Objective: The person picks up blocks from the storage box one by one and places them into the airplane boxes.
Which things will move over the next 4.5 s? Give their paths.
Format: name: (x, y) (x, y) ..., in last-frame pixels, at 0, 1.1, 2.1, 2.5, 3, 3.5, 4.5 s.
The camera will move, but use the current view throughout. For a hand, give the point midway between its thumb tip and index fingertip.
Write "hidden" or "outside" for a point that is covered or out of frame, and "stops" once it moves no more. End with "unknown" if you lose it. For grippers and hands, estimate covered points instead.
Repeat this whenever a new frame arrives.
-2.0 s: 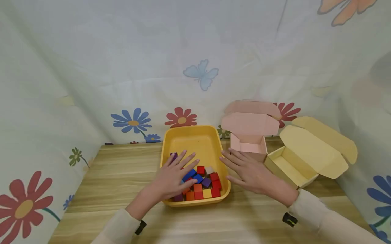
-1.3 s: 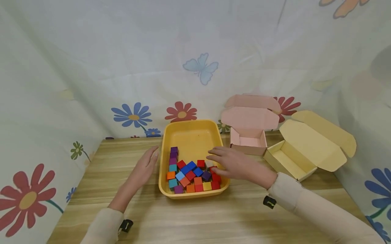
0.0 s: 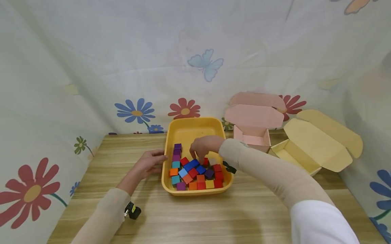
red block: (205, 162) (205, 163) (236, 137) (248, 137) (244, 138) (240, 139) hidden
left hand: (165, 153) (164, 162) stops
right hand: (195, 161) (199, 163) (231, 139) (242, 136) (239, 138) (232, 137) (231, 138)

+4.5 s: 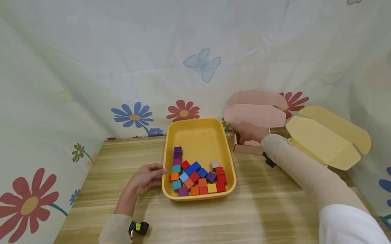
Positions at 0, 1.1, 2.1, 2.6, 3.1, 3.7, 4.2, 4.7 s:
dark purple block: (178, 149) (178, 149) (178, 149) (178, 149) (178, 149) (191, 138) (218, 128) (240, 130)
right hand: (231, 138) (230, 132) (179, 147) (172, 153) (174, 152) (186, 141) (211, 131) (243, 124)

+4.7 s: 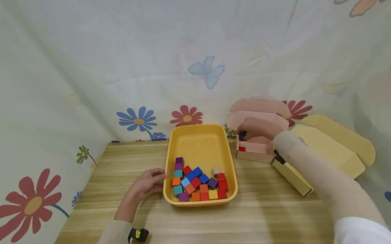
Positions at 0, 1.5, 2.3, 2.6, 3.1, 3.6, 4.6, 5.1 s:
dark purple block: (243, 136) (240, 145) stops
purple block: (179, 161) (179, 161) (179, 161) (179, 161) (179, 161) (179, 161) (185, 148) (208, 137)
right hand: (246, 130) (234, 143) (230, 133) (216, 134) (192, 145) (177, 157) (181, 151) (204, 140)

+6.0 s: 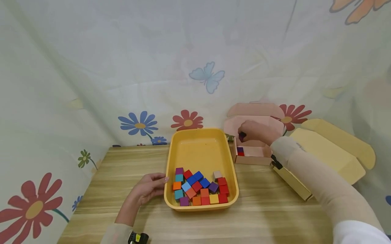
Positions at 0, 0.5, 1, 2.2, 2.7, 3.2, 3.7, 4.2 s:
purple block: (242, 136) (238, 143) stops
dark purple block: (213, 187) (213, 187) (213, 187) (213, 187) (213, 187) (212, 188) (217, 162) (242, 143)
right hand: (244, 137) (235, 140) (234, 142) (230, 140) (209, 172) (205, 189) (212, 164) (236, 145)

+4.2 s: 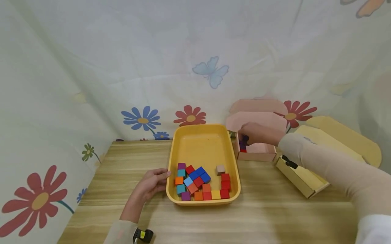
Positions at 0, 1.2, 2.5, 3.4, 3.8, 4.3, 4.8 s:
dark purple block: (245, 140) (247, 143) (249, 149) stops
right hand: (239, 142) (243, 148) (242, 143) (201, 160) (196, 176) (198, 173) (200, 174)

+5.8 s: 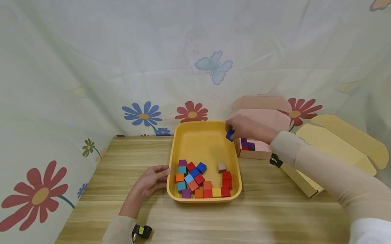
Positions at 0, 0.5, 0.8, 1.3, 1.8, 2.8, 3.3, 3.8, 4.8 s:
blue block: (230, 135) (251, 134) (257, 135) (260, 141) (258, 145) stops
right hand: (224, 137) (245, 135) (251, 136) (252, 140) (252, 144) (252, 147) (249, 144) (230, 139) (195, 168)

